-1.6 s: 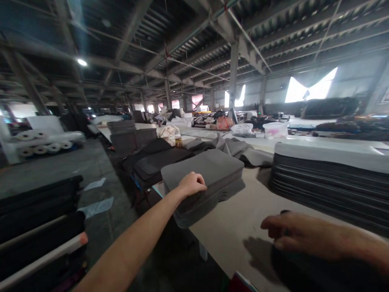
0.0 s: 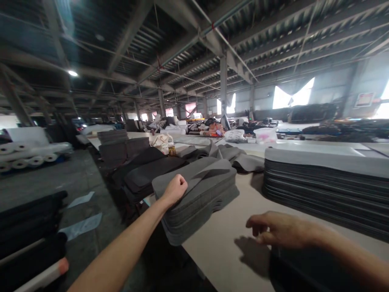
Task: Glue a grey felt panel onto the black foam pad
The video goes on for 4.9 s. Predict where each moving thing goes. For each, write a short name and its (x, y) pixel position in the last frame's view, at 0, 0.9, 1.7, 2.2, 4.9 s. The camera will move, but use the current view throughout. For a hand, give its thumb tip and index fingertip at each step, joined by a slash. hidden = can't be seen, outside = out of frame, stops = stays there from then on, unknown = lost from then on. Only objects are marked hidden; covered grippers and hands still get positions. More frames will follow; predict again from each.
grey felt panel: (193, 173) (203, 202) (237, 221) outside outside
left hand: (188, 182)/(185, 184) (190, 223)/(187, 215) (178, 214)/(173, 210) (282, 238)/(274, 237) (296, 244)/(294, 239)
right hand: (261, 241)/(248, 232) (241, 191)/(237, 192) (322, 189)/(319, 198) outside outside

